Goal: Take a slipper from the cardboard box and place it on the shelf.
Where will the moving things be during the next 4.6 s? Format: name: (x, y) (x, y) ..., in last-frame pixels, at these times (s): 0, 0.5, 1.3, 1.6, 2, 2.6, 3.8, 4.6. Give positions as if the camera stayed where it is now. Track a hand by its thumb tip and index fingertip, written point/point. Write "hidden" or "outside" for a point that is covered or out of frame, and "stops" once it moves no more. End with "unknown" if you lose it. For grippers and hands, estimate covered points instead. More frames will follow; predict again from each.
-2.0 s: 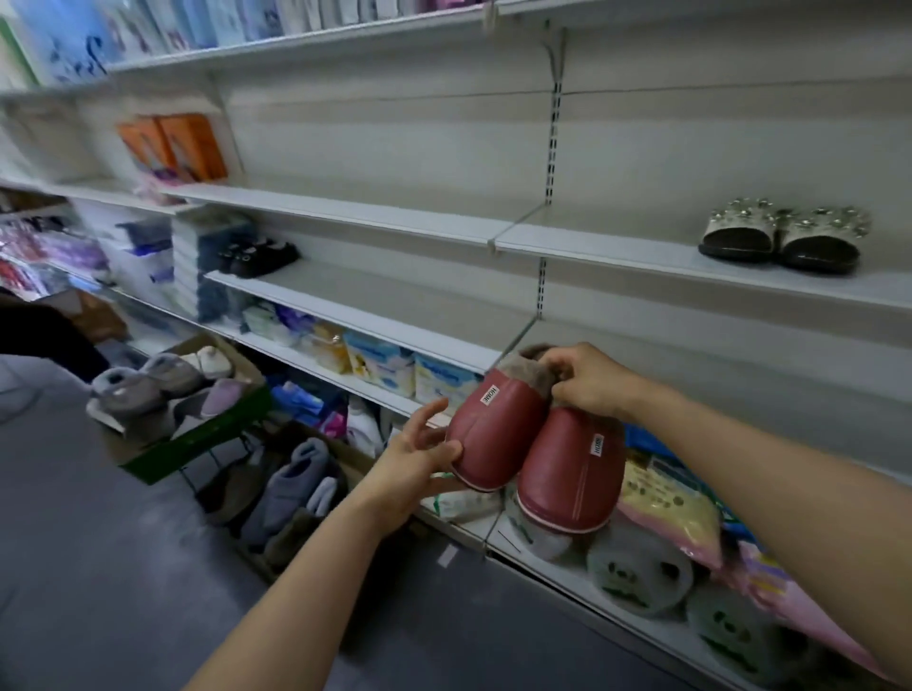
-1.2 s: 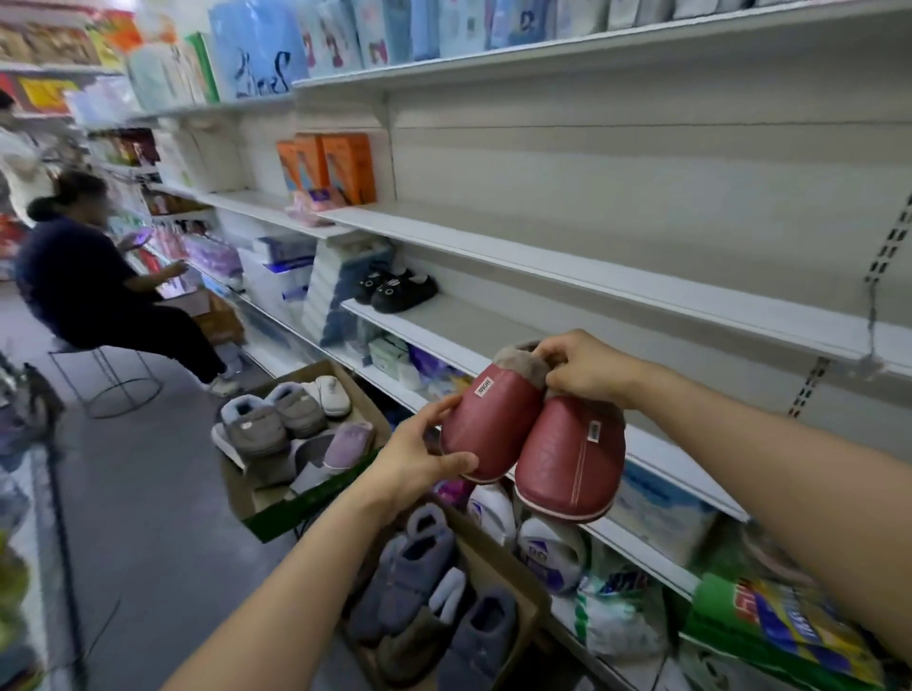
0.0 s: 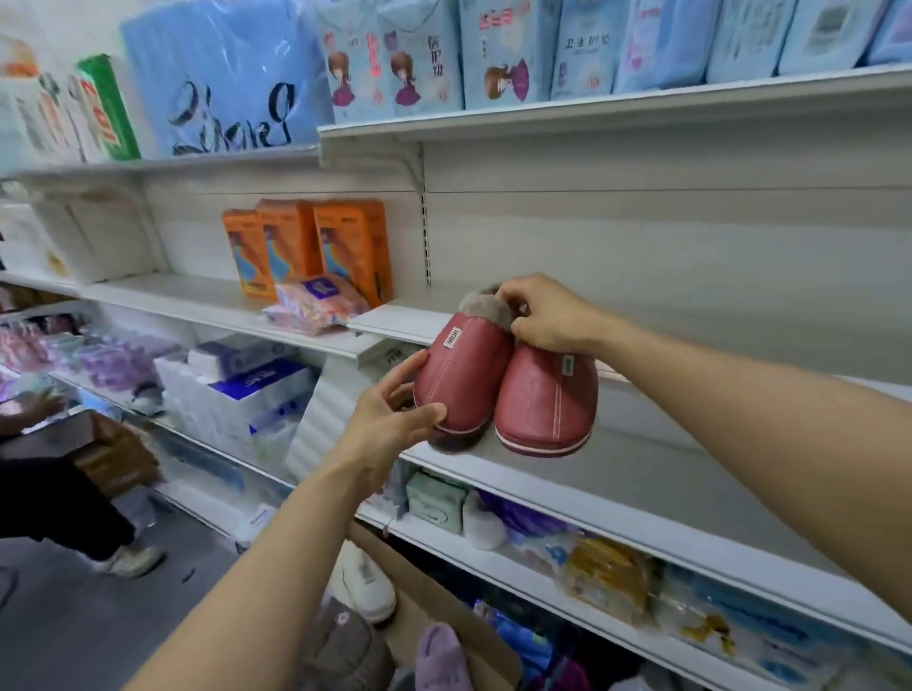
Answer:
red fur-lined slipper: (463, 370) (377, 319) (371, 306) (375, 299) (386, 289) (375, 275) hidden hidden
red fur-lined slipper: (547, 393) (436, 338) (407, 315) (419, 298) (428, 288) (413, 286) hidden hidden
left hand: (450, 416)/(434, 354) (359, 344)/(355, 310) (357, 325)/(355, 303) (356, 312)/(357, 300) (377, 307)/(369, 290) (379, 292)/(374, 272) unknown
right hand: (522, 324)/(498, 320) (426, 296)/(406, 285) (399, 365)/(393, 321) (416, 337)/(406, 308) (430, 321)/(418, 302) (442, 306)/(446, 278) unknown

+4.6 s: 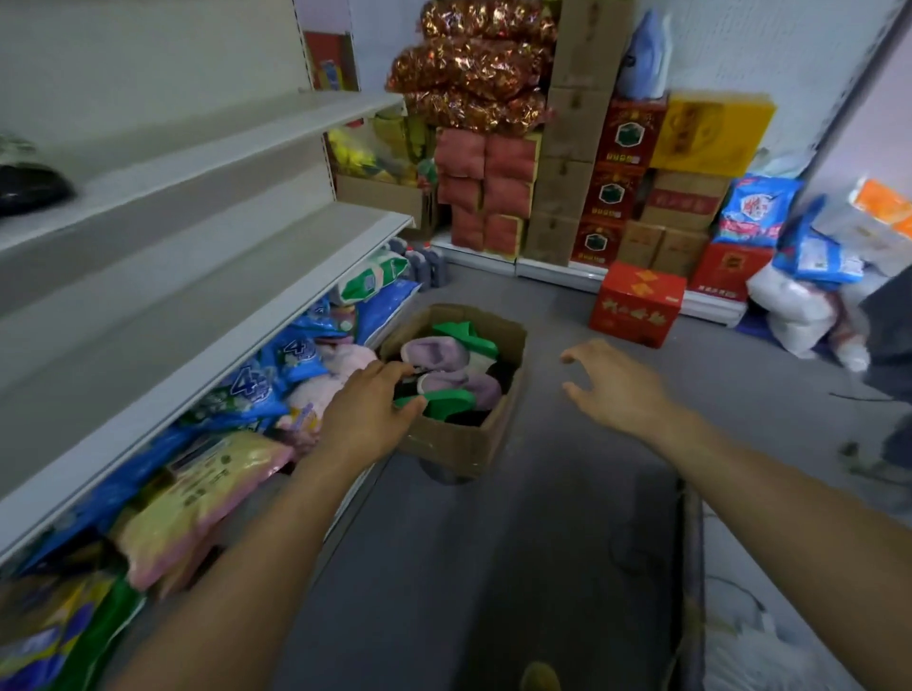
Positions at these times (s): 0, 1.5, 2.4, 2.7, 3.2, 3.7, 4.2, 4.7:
lilac plush slipper: (459, 385) (461, 379) (447, 356) (447, 360) (431, 300) (416, 267) (375, 278) (240, 456)
lilac plush slipper: (435, 352) (429, 339) (459, 334) (457, 335) (455, 319) (433, 304) (396, 346) (288, 561)
left hand: (423, 398)/(411, 369) (433, 387)/(419, 388) (435, 363)/(419, 370) (442, 375)/(431, 377) (415, 348)/(419, 363) (397, 313)/(394, 316) (332, 363)/(335, 368) (154, 662)/(173, 643)
right hand: (563, 381)/(561, 353) (451, 351)/(436, 354) (457, 345)/(438, 343) (461, 352)/(465, 354) (439, 306)/(436, 304) (416, 276)/(415, 279) (359, 292)/(358, 291) (242, 466)/(238, 472)

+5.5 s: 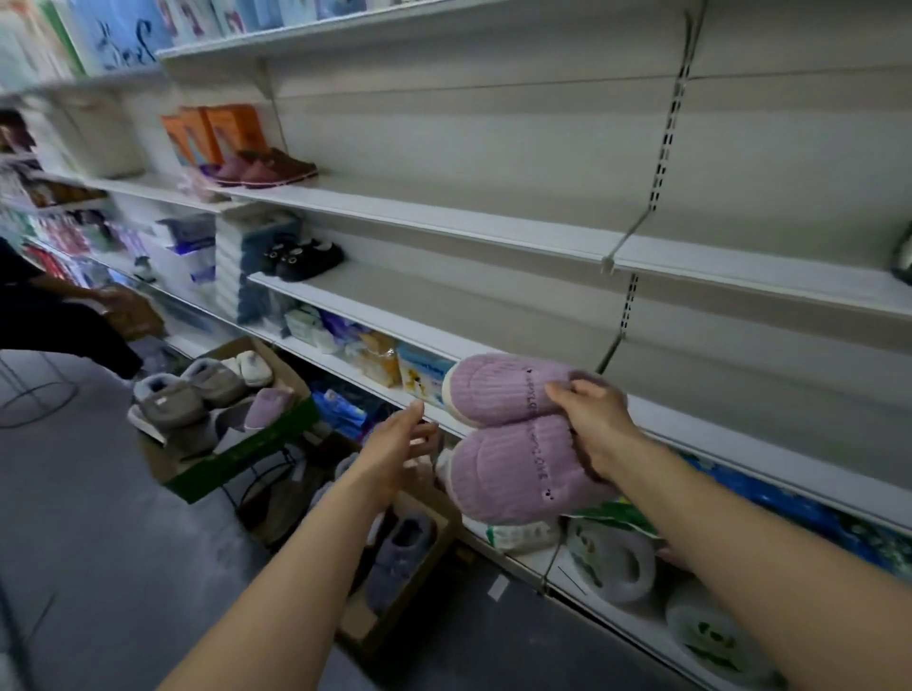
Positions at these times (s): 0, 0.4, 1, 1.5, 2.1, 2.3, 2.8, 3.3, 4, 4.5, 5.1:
lilac plush slipper: (513, 389) (387, 339) (226, 257) (203, 187) (234, 168) (231, 164) (245, 159) (258, 160) (177, 146) hidden hidden
lilac plush slipper: (527, 470) (423, 379) (258, 286) (237, 201) (259, 177) (235, 165) (253, 154) (263, 155) (200, 148) hidden hidden
left hand: (420, 400)/(433, 414) (369, 347)/(376, 338) (234, 300)/(251, 264) (225, 232)/(228, 198) (251, 195)/(255, 178) (254, 191)/(259, 178) (268, 183)/(270, 172) (279, 181)/(280, 172) (252, 231)/(280, 209) (396, 474)/(448, 430) outside
right hand: (539, 381)/(550, 381) (425, 324)/(423, 329) (285, 248)/(287, 254) (249, 174)/(250, 179) (276, 169)/(283, 162) (255, 170)/(275, 142) (291, 191)/(296, 167) (298, 191)/(307, 167) (278, 255)/(312, 239) (440, 678)/(519, 670) unknown

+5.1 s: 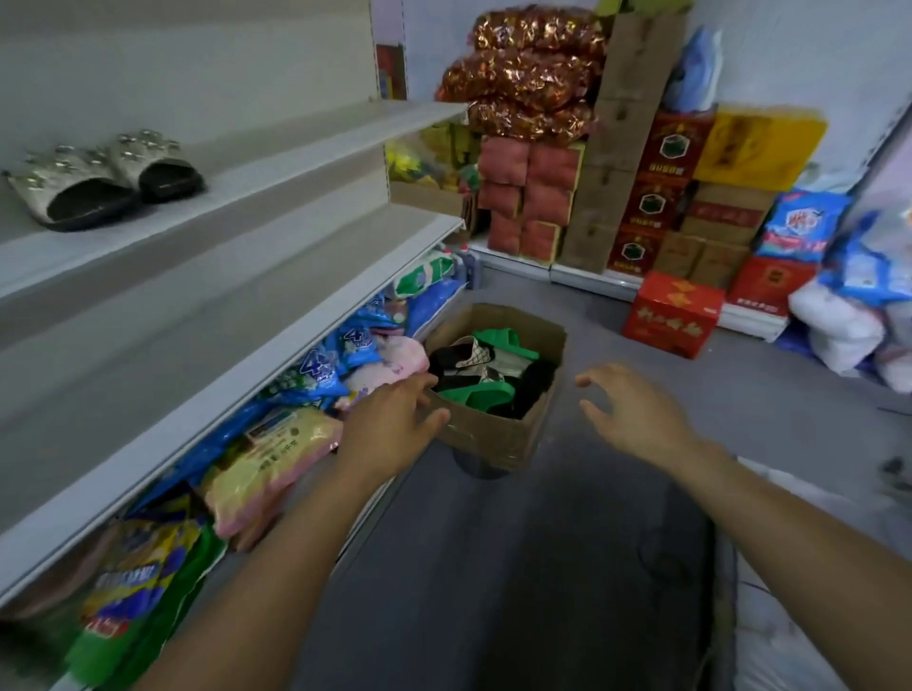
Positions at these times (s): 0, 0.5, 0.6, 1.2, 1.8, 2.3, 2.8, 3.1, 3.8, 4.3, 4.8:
green rubber slide: (477, 395) (477, 395) (477, 395) (477, 395) (482, 388) (493, 369) (492, 373) (492, 371) (491, 368) (507, 349) (513, 299)
green rubber slide: (506, 343) (506, 343) (506, 343) (506, 343) (506, 343) (506, 343) (503, 340) (500, 341) (497, 346) (493, 323) (478, 278)
left hand: (447, 408)/(438, 371) (496, 321)/(484, 309) (502, 314)/(489, 306) (465, 345)/(457, 345) (460, 372)/(447, 374) (493, 360)/(464, 360) (493, 368)/(459, 365) (495, 366)/(459, 362) (477, 352)/(453, 359) (461, 336)/(468, 342) (475, 288)/(471, 291)
right hand: (582, 399)/(574, 377) (580, 302)/(573, 294) (577, 292)/(569, 287) (504, 323)/(502, 325) (496, 374)/(488, 372) (518, 358)/(512, 362) (497, 338)/(495, 340) (499, 347)/(491, 343) (497, 352)/(490, 350) (508, 325)/(501, 312) (509, 270)/(504, 265)

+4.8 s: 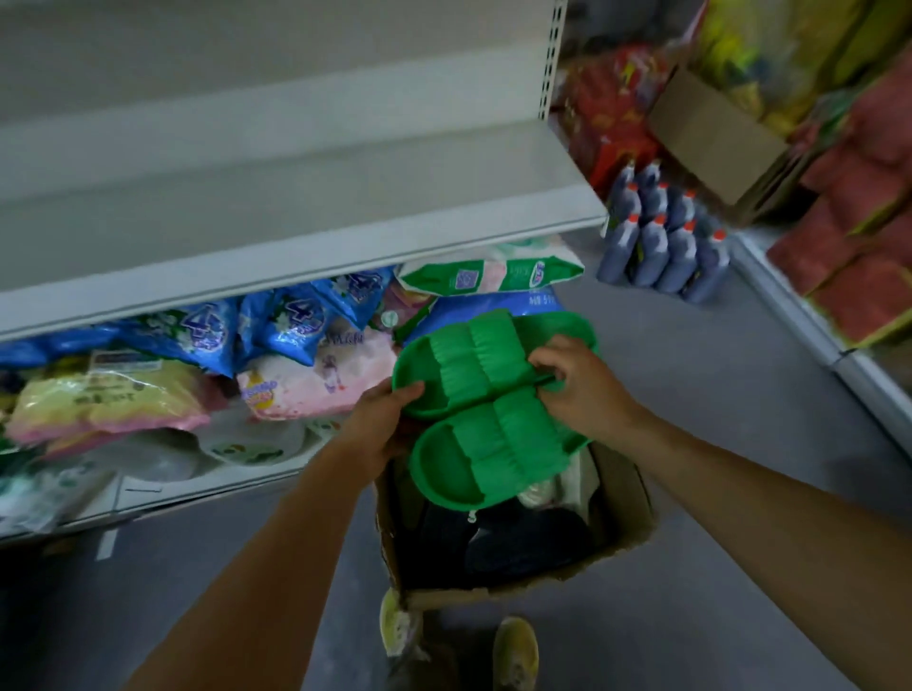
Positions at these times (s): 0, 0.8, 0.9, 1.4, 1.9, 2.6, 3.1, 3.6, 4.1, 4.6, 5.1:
green rubber slide: (499, 449) (529, 407) (557, 406) (708, 123) outside outside outside stops
green rubber slide: (484, 360) (407, 285) (422, 286) (531, 44) outside outside stops
left hand: (422, 385)/(429, 381) (320, 403)/(337, 360) (332, 426)/(292, 322) (458, 239)/(468, 158) outside outside outside (467, 339)/(446, 306) (478, 469)/(458, 458) (474, 512)/(453, 511) (489, 518)/(481, 520)
right hand: (529, 396)/(524, 381) (467, 231)/(485, 266) (477, 226)/(499, 263) outside outside outside outside (574, 243)/(537, 221) (564, 404)/(545, 396) (532, 432)/(518, 424) (532, 426)/(509, 412)

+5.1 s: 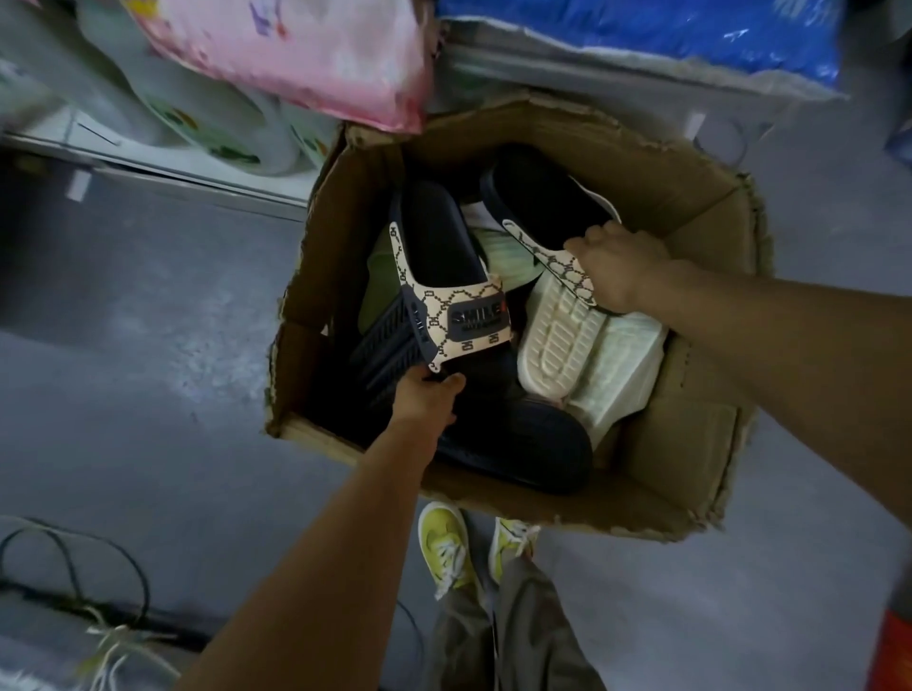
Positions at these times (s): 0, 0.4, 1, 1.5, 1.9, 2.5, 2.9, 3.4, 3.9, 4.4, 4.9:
black slide with beige patterned strap: (456, 306) (452, 306) (449, 284) (470, 58) hidden hidden hidden hidden hidden hidden hidden
black slide with beige patterned strap: (559, 235) (522, 275) (552, 325) (448, 303) (287, 137) hidden hidden hidden hidden hidden hidden
left hand: (461, 376)/(450, 371) (435, 375)/(432, 364) (346, 333)/(365, 335) (138, 237)/(202, 241) unknown
right hand: (600, 281)/(576, 241) (543, 285)/(520, 252) (486, 270)/(509, 286) (509, 139)/(508, 160) unknown

